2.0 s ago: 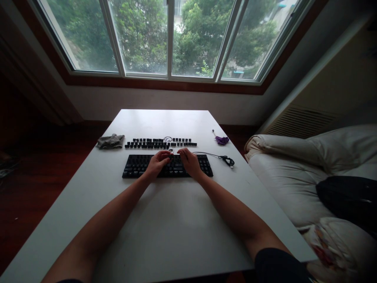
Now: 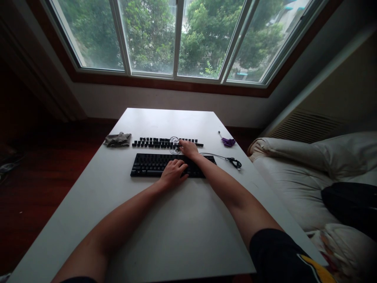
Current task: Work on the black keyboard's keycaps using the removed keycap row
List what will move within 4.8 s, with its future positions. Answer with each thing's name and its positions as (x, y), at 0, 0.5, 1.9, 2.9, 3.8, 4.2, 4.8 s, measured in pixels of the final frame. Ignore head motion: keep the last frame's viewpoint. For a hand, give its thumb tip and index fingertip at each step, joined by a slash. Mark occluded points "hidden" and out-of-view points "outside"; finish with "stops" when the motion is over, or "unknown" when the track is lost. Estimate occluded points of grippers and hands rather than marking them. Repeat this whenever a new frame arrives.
black wire keycap puller: (181, 145) (181, 145) (195, 152) (196, 152) (192, 155) (191, 160) (192, 159)
right hand: (181, 147)/(180, 145) (181, 147)/(180, 144) (196, 149)/(194, 151) (195, 150)/(193, 154) (191, 153)/(191, 156) (191, 165)/(189, 163) (191, 166)/(191, 163)

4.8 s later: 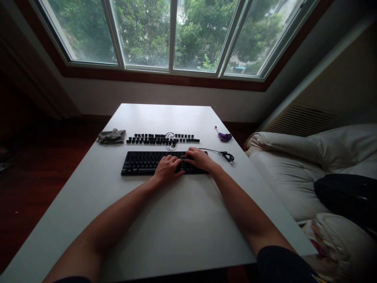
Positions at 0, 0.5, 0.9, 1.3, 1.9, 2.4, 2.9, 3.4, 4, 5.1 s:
black wire keycap puller: (187, 155) (187, 155) (186, 154) (187, 153) (194, 146) (192, 143) (187, 148) (187, 150) (192, 147) (191, 148)
right hand: (186, 161)/(186, 159) (186, 160)/(187, 159) (186, 160)/(186, 159) (190, 159)/(185, 154) (194, 144)/(191, 141) (191, 145)/(190, 147) (187, 151)/(187, 153) (186, 154)/(188, 155) (190, 150)/(192, 151) (190, 153)/(192, 152)

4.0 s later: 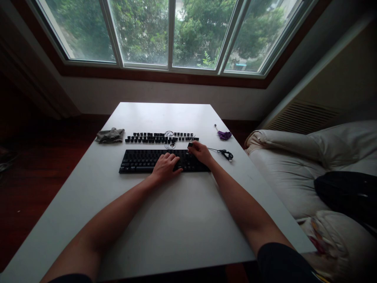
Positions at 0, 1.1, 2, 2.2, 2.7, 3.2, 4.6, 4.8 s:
black wire keycap puller: (190, 145) (189, 147) (183, 148) (183, 148) (183, 148) (182, 149) (183, 152) (185, 151)
left hand: (181, 169)/(181, 160) (181, 169)/(180, 160) (178, 161)/(179, 158) (178, 162)/(180, 158) (178, 163)/(181, 158) (174, 159)/(175, 151) stops
right hand: (188, 149)/(190, 149) (188, 151)/(190, 151) (180, 152)/(182, 152) (180, 151)/(183, 153) (180, 151)/(184, 153) (183, 151)/(186, 150) (180, 156)/(183, 154) (182, 154)/(184, 153)

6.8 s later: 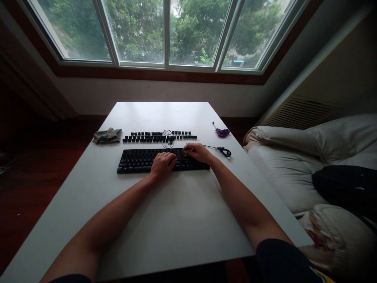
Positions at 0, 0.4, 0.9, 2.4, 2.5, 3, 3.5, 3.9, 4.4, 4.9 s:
black wire keycap puller: (186, 148) (187, 146) (187, 146) (187, 144) (188, 143) (189, 144) (192, 142) stops
right hand: (185, 153)/(184, 152) (187, 146)/(187, 147) (186, 147)/(185, 147) (186, 146)/(185, 146) (186, 145)/(185, 146) (187, 145)/(185, 144) (189, 144)/(188, 143) stops

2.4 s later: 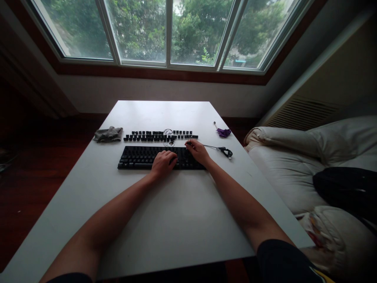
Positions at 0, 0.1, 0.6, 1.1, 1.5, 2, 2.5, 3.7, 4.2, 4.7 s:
black wire keycap puller: (188, 143) (189, 142) (190, 143) (193, 141) stops
right hand: (187, 145)/(186, 145) (187, 145)/(186, 145) (188, 144)/(187, 143) (190, 143)/(189, 143) stops

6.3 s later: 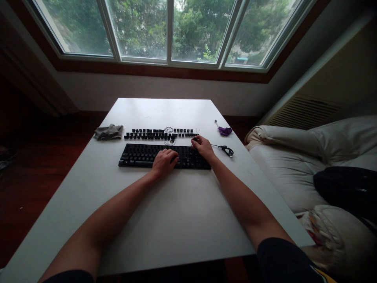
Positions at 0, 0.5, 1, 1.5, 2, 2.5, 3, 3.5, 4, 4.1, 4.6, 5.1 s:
black wire keycap puller: (195, 139) (195, 139) (193, 141) (183, 147) (182, 150) (182, 150) (183, 151) (182, 149) (182, 150) (182, 150) (184, 147) (186, 135)
small black keycap: hidden hidden hidden (175, 148) (176, 149) (176, 149) (176, 149) (176, 148) (176, 148) (176, 148) (181, 147) (181, 136)
left hand: (178, 158)/(178, 158) (178, 158)/(178, 157) (176, 154)/(177, 154) (174, 149)/(174, 150) (173, 151)/(176, 148) (174, 153)/(175, 149) (174, 153)/(176, 150) (174, 153)/(175, 151) (174, 153)/(176, 150) (174, 153)/(176, 149) (177, 159)/(178, 152) (181, 166)/(178, 155)
right hand: (192, 141)/(192, 140) (193, 141)/(192, 141) (190, 143)/(191, 144) (181, 152)/(180, 147) (178, 154)/(178, 150) (178, 154)/(179, 151) (178, 155)/(179, 151) (179, 152)/(179, 150) (179, 153)/(178, 150) (179, 153)/(178, 149) (182, 150)/(182, 146) (183, 138)/(183, 136)

